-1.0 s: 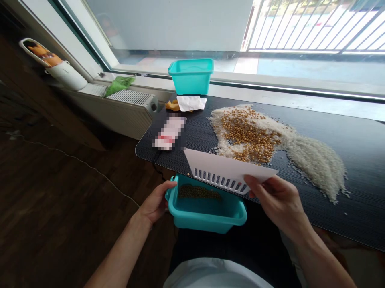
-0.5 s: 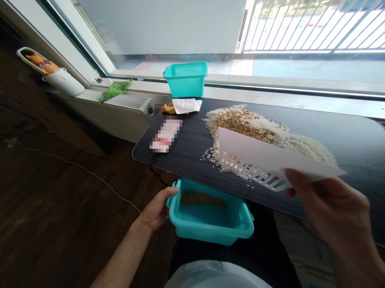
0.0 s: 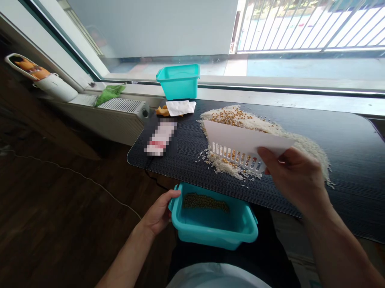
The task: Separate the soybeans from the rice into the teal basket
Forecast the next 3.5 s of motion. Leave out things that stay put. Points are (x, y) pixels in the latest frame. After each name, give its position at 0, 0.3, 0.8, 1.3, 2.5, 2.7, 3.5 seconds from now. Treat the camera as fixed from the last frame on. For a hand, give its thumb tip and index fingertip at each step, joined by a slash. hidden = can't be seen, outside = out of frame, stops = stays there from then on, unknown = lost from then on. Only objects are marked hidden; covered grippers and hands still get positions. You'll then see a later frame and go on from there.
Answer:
teal plastic basket: (214, 216) (211, 214) (203, 208) (204, 209) (235, 232) (241, 237) (242, 237)
white slotted plastic divider: (242, 148) (242, 147) (227, 155) (236, 159) (296, 168) (293, 171) (292, 172)
left hand: (181, 191)/(183, 195) (180, 190)/(183, 193) (173, 188)/(174, 191) (173, 189)/(176, 192) unknown
right hand: (258, 149)/(264, 161) (259, 150)/(266, 164) (241, 158)/(248, 166) (249, 164)/(252, 169) (319, 178)/(329, 192) (321, 177)/(327, 191) (310, 177)/(310, 181)

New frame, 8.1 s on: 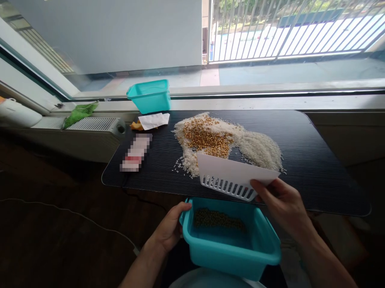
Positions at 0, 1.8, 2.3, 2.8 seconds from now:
white slotted plastic divider: (233, 176) (244, 160) (254, 170) (244, 167)
right hand: (252, 181)/(253, 181) (260, 165)/(263, 167) (272, 176)/(272, 175) (257, 171)/(264, 174)

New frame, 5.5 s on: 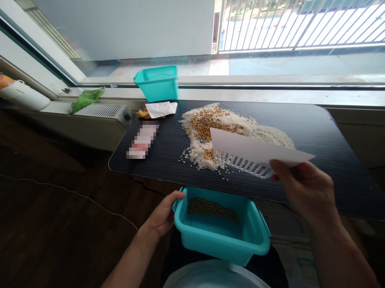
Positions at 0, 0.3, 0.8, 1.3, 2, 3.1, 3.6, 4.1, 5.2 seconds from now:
white slotted plastic divider: (252, 153) (246, 153) (242, 158) (244, 163) (241, 160) (230, 168) (248, 167) (250, 170) (248, 176)
right hand: (269, 160)/(274, 165) (261, 158)/(267, 165) (259, 165)/(264, 170) (261, 167)/(268, 174) (258, 165)/(263, 170) (248, 170)/(255, 175) (263, 174)/(268, 176) (264, 175)/(269, 178) (268, 181)/(266, 180)

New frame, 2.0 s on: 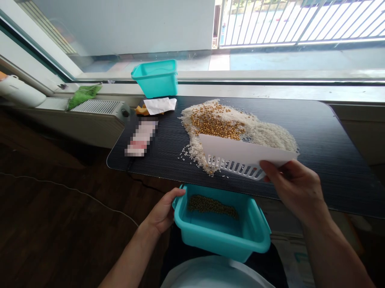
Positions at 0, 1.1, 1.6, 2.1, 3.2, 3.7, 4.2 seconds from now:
teal plastic basket: (221, 222) (219, 221) (219, 221) (219, 221) (222, 222) (216, 215) (212, 211)
white slotted plastic divider: (242, 157) (231, 165) (249, 165) (251, 168) (248, 173) (258, 199) (253, 203)
right hand: (260, 162)/(264, 168) (249, 167)/(257, 173) (264, 172)/(270, 174) (265, 172)/(271, 176) (270, 179)/(267, 177) (287, 214)/(272, 202) (282, 214)/(271, 211)

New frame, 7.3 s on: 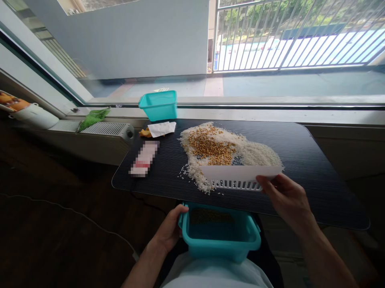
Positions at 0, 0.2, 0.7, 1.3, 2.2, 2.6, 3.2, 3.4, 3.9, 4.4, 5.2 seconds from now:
teal plastic basket: (220, 233) (220, 232) (221, 232) (221, 233) (208, 228) (224, 233) stops
white slotted plastic divider: (239, 177) (239, 176) (240, 182) (242, 184) (222, 181) (241, 162) (237, 173) (236, 176) (243, 178) (243, 182) (241, 188)
left hand: (188, 208)/(186, 212) (189, 208)/(186, 213) (189, 207)/(185, 213) (189, 208)/(186, 214) (177, 206)/(175, 212) (192, 208)/(190, 212) stops
right hand: (255, 176)/(256, 178) (255, 176)/(256, 178) (255, 181)/(254, 179) (259, 183)/(259, 184) (239, 180)/(239, 181) (255, 164)/(258, 169) (251, 174)/(253, 176) (251, 177)/(253, 177) (258, 179)/(259, 180) (259, 183)/(259, 182) (259, 188)/(259, 186)

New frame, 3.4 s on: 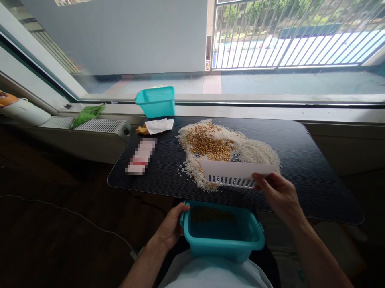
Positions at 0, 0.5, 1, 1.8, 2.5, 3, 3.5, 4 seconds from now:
white slotted plastic divider: (235, 173) (242, 175) (242, 179) (240, 185) (238, 185) (239, 184) (235, 191) (243, 187)
right hand: (250, 174)/(252, 174) (257, 176)/(258, 177) (258, 179)/(258, 179) (258, 185)/(258, 183) (256, 184)/(256, 183) (258, 182)/(258, 182) (249, 189)/(252, 188) (260, 192)/(260, 193)

